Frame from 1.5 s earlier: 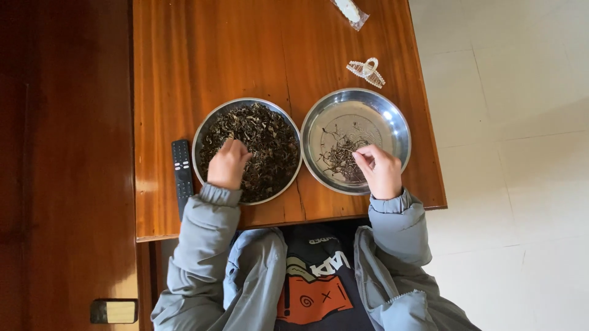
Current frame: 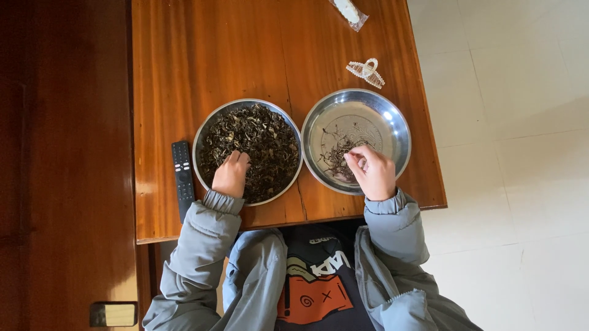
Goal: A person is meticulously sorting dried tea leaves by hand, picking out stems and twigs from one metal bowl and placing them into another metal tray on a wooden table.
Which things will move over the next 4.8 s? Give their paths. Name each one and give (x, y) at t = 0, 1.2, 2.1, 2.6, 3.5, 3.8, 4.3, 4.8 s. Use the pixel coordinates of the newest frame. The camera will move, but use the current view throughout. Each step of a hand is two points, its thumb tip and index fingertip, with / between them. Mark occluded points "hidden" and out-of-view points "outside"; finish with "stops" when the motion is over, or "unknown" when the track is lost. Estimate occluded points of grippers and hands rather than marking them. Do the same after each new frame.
thin brown tea stem: hidden hidden (263, 159) (336, 160) (352, 155) (360, 152) hidden hidden
left hand: (250, 165)/(247, 162) (252, 166)/(247, 163) (266, 156)/(261, 159) (336, 158)/(331, 158) (347, 152)/(344, 153) (350, 157)/(349, 157) (299, 150)/(295, 140) (264, 170)/(266, 156)
right hand: (349, 154)/(350, 156) (346, 156)/(347, 156) (322, 165)/(324, 163) (341, 161)/(338, 156) (363, 155)/(359, 153) (367, 152)/(365, 150) (363, 152)/(366, 150) (326, 156)/(327, 154)

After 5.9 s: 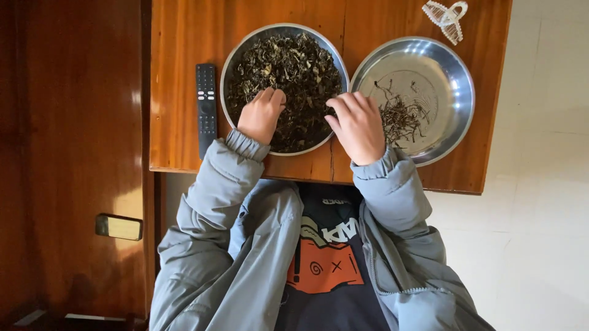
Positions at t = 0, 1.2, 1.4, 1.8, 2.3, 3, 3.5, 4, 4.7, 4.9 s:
thin brown tea stem: hidden hidden hidden hidden (299, 95) (336, 131) (417, 119) hidden hidden hidden
thin brown tea stem: hidden hidden hidden hidden hidden hidden hidden hidden (308, 118) (339, 126)
left hand: (283, 106)/(279, 103) (292, 93)/(292, 92) (291, 93)/(291, 92) (290, 94)/(291, 87) (300, 95)/(290, 95) (330, 129)/(322, 129) (261, 107)/(255, 108) (271, 113)/(267, 106) (309, 120)/(307, 119) (336, 132)/(335, 129)
right hand: (329, 115)/(330, 102) (337, 125)/(339, 116) (336, 126)/(339, 116) (337, 126)/(339, 116) (336, 125)/(338, 115) (341, 128)/(344, 127) (417, 119)/(424, 116) (386, 121)/(391, 118) (348, 128)/(350, 124) (339, 131)/(342, 128)

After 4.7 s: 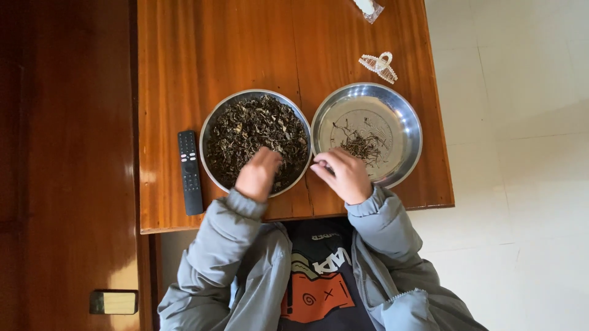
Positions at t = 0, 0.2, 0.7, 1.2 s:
thin brown tea stem: (281, 161) (308, 163) (341, 150) hidden
left hand: (282, 162)/(280, 162) (308, 169)/(306, 166) (276, 151)/(269, 142) (266, 154)/(263, 153)
right hand: (315, 163)/(317, 160) (307, 167)/(309, 164) (344, 149)/(345, 149) (345, 149)/(348, 148)

